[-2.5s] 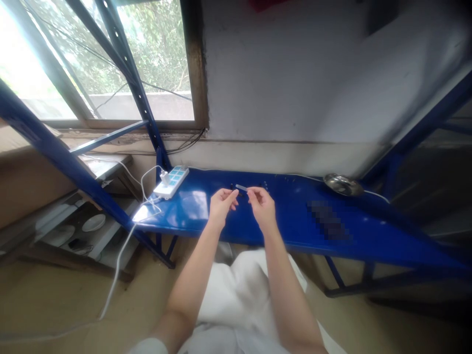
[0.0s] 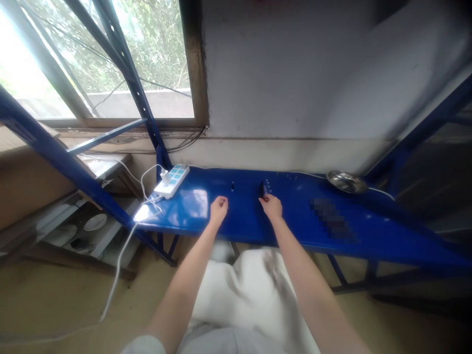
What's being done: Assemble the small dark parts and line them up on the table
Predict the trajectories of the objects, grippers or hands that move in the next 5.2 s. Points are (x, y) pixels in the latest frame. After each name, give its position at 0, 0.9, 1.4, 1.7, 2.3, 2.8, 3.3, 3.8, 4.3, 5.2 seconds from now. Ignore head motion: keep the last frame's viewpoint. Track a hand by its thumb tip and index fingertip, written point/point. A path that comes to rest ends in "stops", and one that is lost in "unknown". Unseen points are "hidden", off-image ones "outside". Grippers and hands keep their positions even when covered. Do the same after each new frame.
small black part: (233, 185) (234, 186) (235, 187) (247, 189) (239, 191) (232, 189) (236, 191) (258, 198) stops
small translucent cap: (233, 189) hidden hidden (253, 191) (247, 192) (242, 195) (258, 184) (270, 200) stops
left hand: (226, 202)/(228, 201) (235, 186)/(233, 177) (232, 185)/(234, 186) (242, 187)/(245, 187) (234, 186)/(235, 189) (238, 191)/(234, 188) (243, 192)/(238, 191) (262, 203)/(260, 203) (263, 202)/(261, 203) (258, 200)/(260, 199)
right hand: (261, 198)/(261, 200) (266, 202)/(269, 202) (265, 192)/(265, 194) (260, 185)/(255, 199) (252, 187)/(249, 199) (244, 195)/(243, 195) (260, 192)/(260, 194) (270, 200)/(270, 202) (269, 203)/(269, 204) (270, 204)/(269, 206)

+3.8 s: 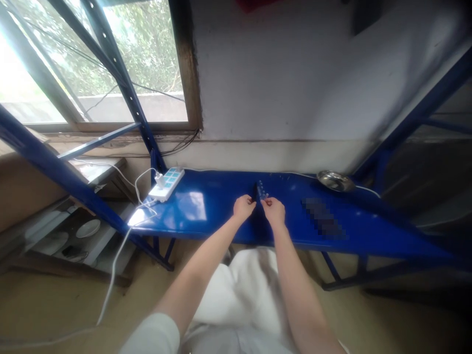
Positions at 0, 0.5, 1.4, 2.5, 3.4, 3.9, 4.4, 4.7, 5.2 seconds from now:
small black part: (251, 200) (254, 200) (253, 199) (232, 178) (235, 183) (231, 185) (214, 189) stops
small translucent cap: (263, 201) (262, 204) (262, 204) (243, 183) (241, 185) (237, 190) hidden hidden hidden
left hand: (255, 204)/(253, 204) (257, 203)/(255, 204) (252, 201)/(254, 200) (233, 181)/(233, 180) (239, 187)/(237, 181) (236, 191)/(233, 193) (215, 194)/(215, 195) (216, 194)/(215, 194) (230, 197)/(229, 195)
right hand: (263, 201)/(264, 203) (263, 204)/(263, 205) (263, 205)/(263, 207) (244, 189)/(246, 194) (240, 188)/(243, 194) (239, 192)/(237, 192) (264, 188)/(261, 186) (267, 193)/(265, 190) (262, 200)/(263, 200)

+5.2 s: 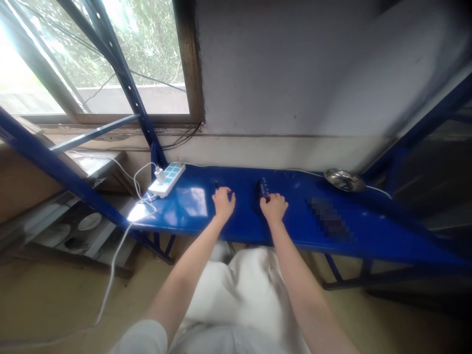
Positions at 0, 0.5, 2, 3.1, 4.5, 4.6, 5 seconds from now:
small black part: hidden (259, 196) (257, 194) hidden (220, 186) stops
small translucent cap: (265, 196) (265, 197) (261, 199) hidden (220, 189) stops
left hand: (231, 195)/(231, 192) (248, 206)/(259, 192) (255, 194)/(257, 192) (227, 180)/(226, 179) (221, 183)/(221, 183) stops

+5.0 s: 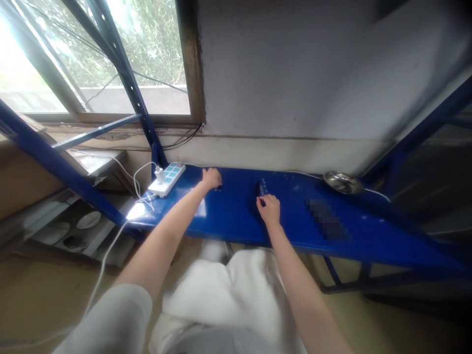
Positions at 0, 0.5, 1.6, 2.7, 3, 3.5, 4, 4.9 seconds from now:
small black part: (259, 192) (259, 192) (252, 192) (233, 190) (237, 192) (240, 196) (239, 197) (226, 188)
small translucent cap: (265, 192) (265, 192) (263, 197) (245, 195) (245, 195) (243, 197) (235, 197) (222, 189)
left hand: (220, 184)/(220, 183) (231, 179)/(232, 178) (253, 194)/(254, 192) (235, 191)/(235, 189) (238, 192)/(238, 191) (239, 197)/(240, 194) (232, 199)/(232, 196) (217, 198)/(220, 199)
right hand: (259, 198)/(258, 201) (263, 198)/(262, 201) (264, 199)/(265, 199) (246, 196)/(246, 199) (246, 196)/(246, 200) (245, 198)/(245, 200) (240, 196)/(242, 200) (227, 191)/(226, 191)

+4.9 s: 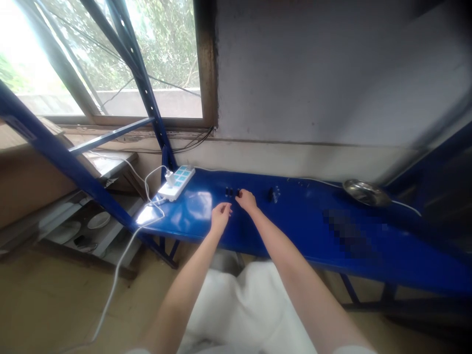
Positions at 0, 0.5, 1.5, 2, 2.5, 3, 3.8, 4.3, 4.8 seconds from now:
small black part: (270, 198) (270, 198) (270, 198) (270, 198) (271, 196) (271, 194) (272, 198) (271, 202) (248, 196)
left hand: (229, 205)/(232, 206) (228, 205)/(231, 206) (236, 210)/(240, 210) (263, 209)/(269, 197) (265, 202)/(272, 196) (268, 196)/(269, 196) (270, 198)/(271, 198) (261, 200)/(262, 196) (225, 202)/(226, 202)
right hand: (238, 197)/(238, 197) (237, 196)/(237, 196) (274, 208)/(271, 209) (277, 206)/(278, 205) (276, 202)/(277, 202) (275, 202)/(275, 203) (272, 203)/(272, 203) (270, 203)/(271, 203) (247, 199)/(247, 201)

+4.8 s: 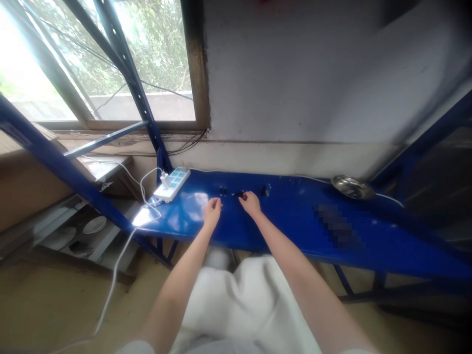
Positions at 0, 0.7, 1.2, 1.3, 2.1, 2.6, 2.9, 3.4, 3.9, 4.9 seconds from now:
small black part: (264, 191) (264, 191) (264, 191) (264, 191) (264, 191) (263, 191) (264, 190) (259, 192) (255, 192) (263, 200)
small translucent cap: (268, 191) (268, 191) (268, 191) (268, 191) (270, 193) (268, 194) (266, 198) (262, 199) (264, 200) (266, 202)
left hand: (219, 201)/(221, 201) (220, 201)/(222, 204) (249, 205)/(253, 197) (257, 204)/(261, 191) (262, 196)/(263, 192) (261, 193)/(263, 195) (262, 190)/(266, 189) (258, 194)/(260, 193) (253, 193)/(255, 192) (263, 201)/(266, 202)
right hand: (241, 197)/(241, 199) (240, 199)/(241, 198) (270, 200)/(269, 200) (270, 199)/(270, 199) (266, 195)/(269, 195) (265, 197)/(265, 198) (266, 201)/(265, 202) stops

